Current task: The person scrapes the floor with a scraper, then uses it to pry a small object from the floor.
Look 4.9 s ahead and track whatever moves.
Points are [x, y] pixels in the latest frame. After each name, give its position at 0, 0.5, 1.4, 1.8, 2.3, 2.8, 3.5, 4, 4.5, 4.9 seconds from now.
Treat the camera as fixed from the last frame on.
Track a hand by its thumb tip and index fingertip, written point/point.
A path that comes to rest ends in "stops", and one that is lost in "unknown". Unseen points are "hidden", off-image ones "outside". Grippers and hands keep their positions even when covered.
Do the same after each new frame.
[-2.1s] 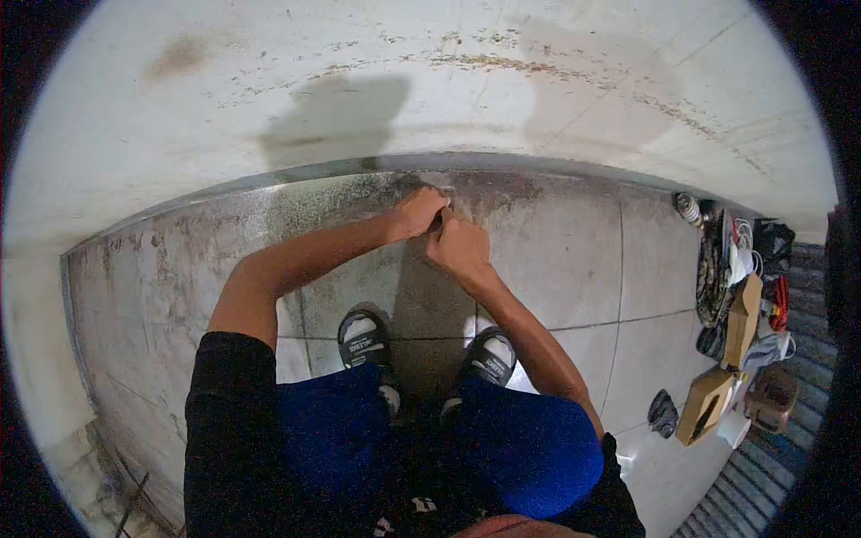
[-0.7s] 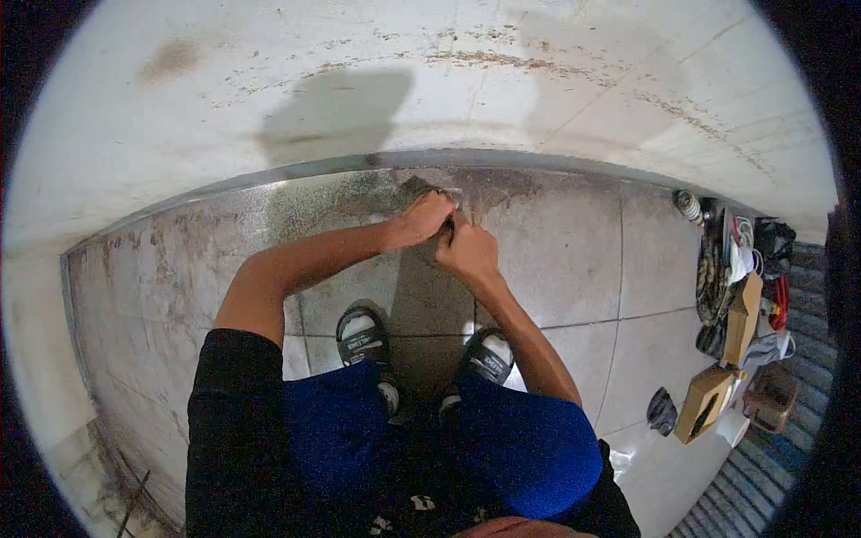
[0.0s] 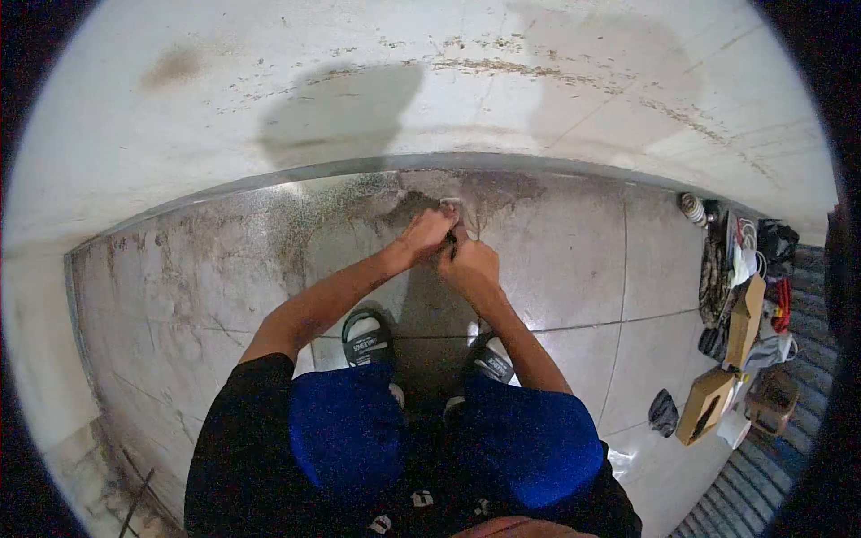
metal scraper with dark handle: [452, 229] [455, 206] [460, 206] [458, 195] [452, 213] [468, 220] [462, 215] [462, 216] [463, 222] [462, 204]
left hand: [445, 228]/[448, 218] [455, 214]/[455, 204] [449, 211]/[450, 203] [453, 203]/[455, 195] [446, 210]/[448, 205] [455, 221]/[457, 212] [459, 207]/[455, 207] [458, 211]/[456, 208] [456, 217]/[456, 213] [458, 206]/[456, 203]
right hand: [449, 243]/[455, 233] [453, 218]/[457, 209] [457, 215]/[464, 209] [456, 214]/[466, 203] [449, 224]/[455, 215] [466, 231]/[473, 218] [458, 228]/[464, 218] [457, 230]/[463, 217] [457, 232]/[465, 221] [458, 220]/[465, 212]

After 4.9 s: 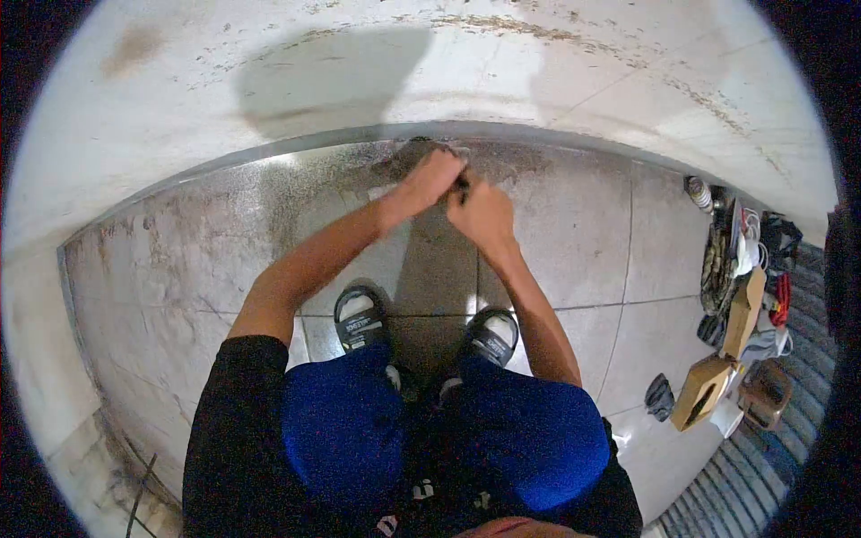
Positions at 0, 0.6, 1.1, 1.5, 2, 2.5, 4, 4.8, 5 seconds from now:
metal scraper with dark handle: [461, 176] [461, 189] [462, 166] [466, 176] [469, 201] [471, 182] [464, 193] [466, 170] [467, 195]
left hand: [457, 179]/[455, 175] [453, 184]/[454, 176] [453, 171]/[453, 165] [459, 180]/[460, 174] [457, 199]/[457, 189] [457, 187]/[459, 180] [457, 181]/[455, 178] [454, 177]/[456, 171] [461, 184]/[458, 181]
right hand: [457, 195]/[465, 185] [457, 199]/[463, 188] [459, 178]/[465, 169] [463, 191]/[470, 181] [462, 215]/[468, 204] [467, 198]/[474, 181] [461, 202]/[466, 191] [461, 191]/[469, 180] [461, 201]/[468, 191]

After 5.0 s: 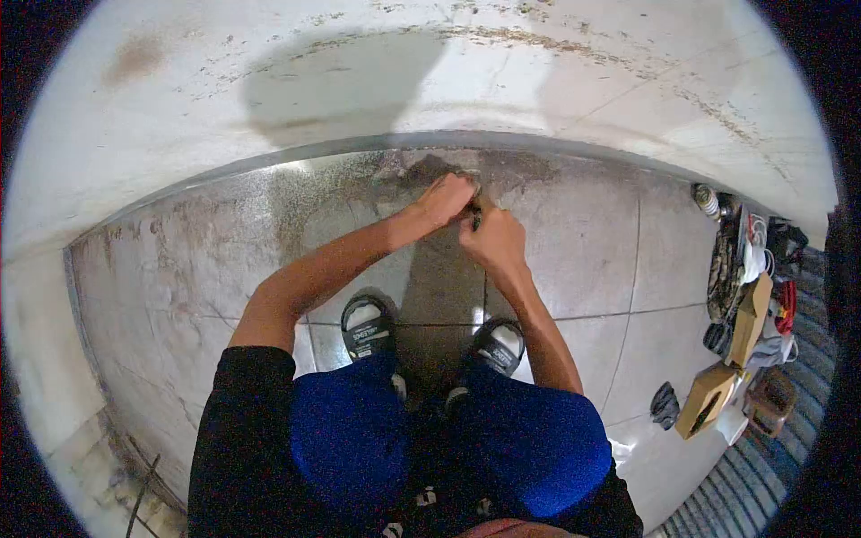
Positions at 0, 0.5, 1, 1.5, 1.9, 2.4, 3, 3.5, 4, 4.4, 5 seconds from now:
metal scraper with dark handle: [475, 206] [481, 179] [485, 204] [478, 180] [475, 186] [470, 206] [471, 193] [481, 191] [483, 188] [473, 217] [465, 214]
left hand: [469, 194]/[466, 191] [484, 175]/[476, 175] [474, 189]/[472, 186] [472, 183]/[472, 177] [469, 187]/[469, 181] [464, 193]/[462, 189] [462, 186]/[463, 183] [470, 183]/[471, 179] [475, 187]/[474, 183] [465, 207]/[463, 201] [457, 211]/[455, 203]
right hand: [469, 212]/[476, 202] [476, 195]/[480, 185] [479, 210]/[483, 204] [472, 194]/[481, 182] [471, 202]/[480, 192] [463, 219]/[469, 210] [467, 209]/[475, 197] [475, 206]/[484, 195] [479, 203]/[484, 192] [468, 230]/[477, 217] [459, 232]/[464, 214]

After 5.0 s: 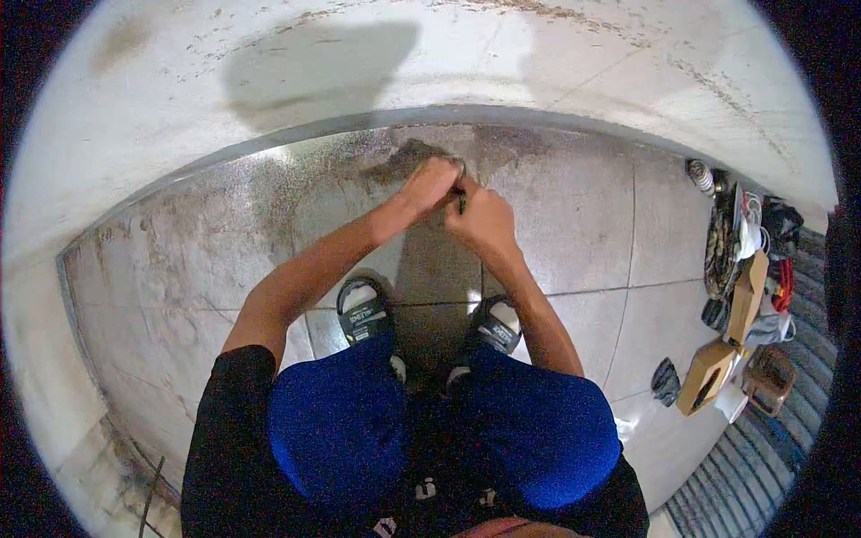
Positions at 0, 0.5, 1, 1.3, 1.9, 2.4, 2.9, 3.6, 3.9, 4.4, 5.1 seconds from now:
metal scraper with dark handle: [459, 188] [448, 208] [443, 186] [440, 196] [438, 196] [436, 194] [435, 162] [448, 177] [452, 182] [458, 170] [482, 191]
left hand: [451, 186]/[449, 178] [448, 191]/[446, 188] [443, 184]/[442, 178] [443, 186]/[436, 184] [441, 187]/[437, 183] [437, 178]/[434, 178] [438, 157]/[435, 154] [447, 173]/[444, 171] [455, 174]/[451, 172] [456, 166]/[453, 161] [427, 198]/[430, 185]
right hand: [454, 206]/[459, 187] [445, 225]/[451, 211] [438, 204]/[446, 188] [434, 213]/[444, 198] [435, 211]/[445, 200] [435, 210]/[443, 194] [433, 177]/[442, 159] [443, 189]/[451, 174] [449, 195]/[455, 181] [454, 189]/[461, 173] [497, 223]/[501, 202]

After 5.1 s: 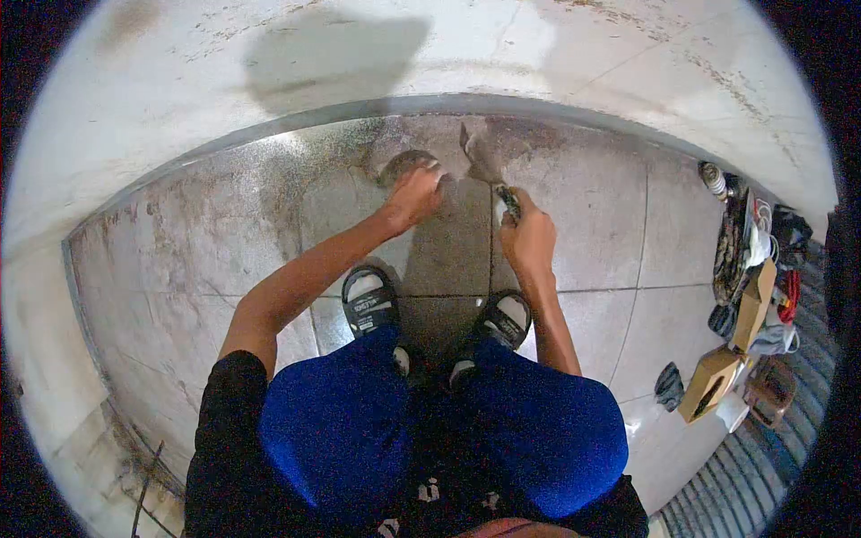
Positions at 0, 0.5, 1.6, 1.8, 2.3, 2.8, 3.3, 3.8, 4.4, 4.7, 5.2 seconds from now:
metal scraper with dark handle: [494, 182] [484, 187] [488, 182] [486, 178] [481, 179] [482, 175] [476, 144] [473, 170] [477, 167] [476, 190] [474, 158]
left hand: [438, 187]/[441, 175] [440, 200]/[447, 183] [479, 177]/[489, 172] [480, 181]/[490, 167] [485, 171]/[480, 173] [485, 165]/[476, 170] [486, 143]/[478, 154] [469, 161]/[478, 152] [485, 162]/[482, 170] [483, 182]/[487, 175] [480, 152]/[480, 158]
right hand: [509, 214]/[513, 193] [499, 216]/[500, 197] [486, 196]/[493, 191] [486, 194]/[493, 191] [478, 190]/[485, 184] [473, 186]/[479, 182] [474, 166]/[480, 158] [469, 187]/[477, 178] [476, 190]/[483, 179] [477, 209]/[483, 193] [473, 183]/[478, 168]

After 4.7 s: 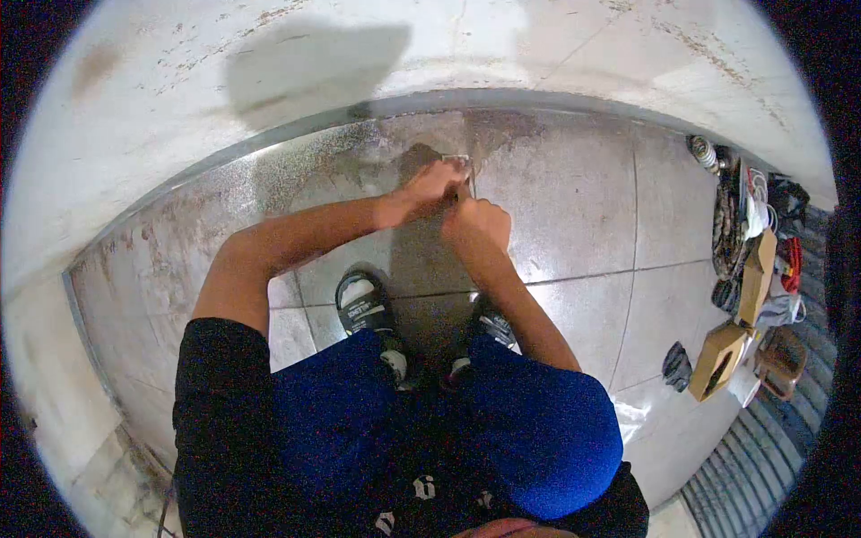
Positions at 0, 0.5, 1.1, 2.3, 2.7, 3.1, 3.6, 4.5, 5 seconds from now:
metal scraper with dark handle: [456, 186] [451, 155] [455, 170] [449, 202] [449, 200] [447, 197] [445, 195] [432, 181] [422, 169]
left hand: [463, 177]/[468, 170] [457, 147]/[459, 154] [464, 157]/[460, 169] [442, 198]/[453, 173] [445, 198]/[460, 172] [446, 195]/[467, 169] [443, 199]/[450, 181] [430, 175]/[447, 158] [428, 153]/[439, 142]
right hand: [457, 205]/[462, 189] [451, 179]/[456, 164] [454, 189]/[461, 174] [453, 230]/[455, 205] [446, 217]/[452, 200] [440, 216]/[450, 202] [433, 223]/[445, 201] [421, 203]/[435, 185] [412, 192]/[423, 176]

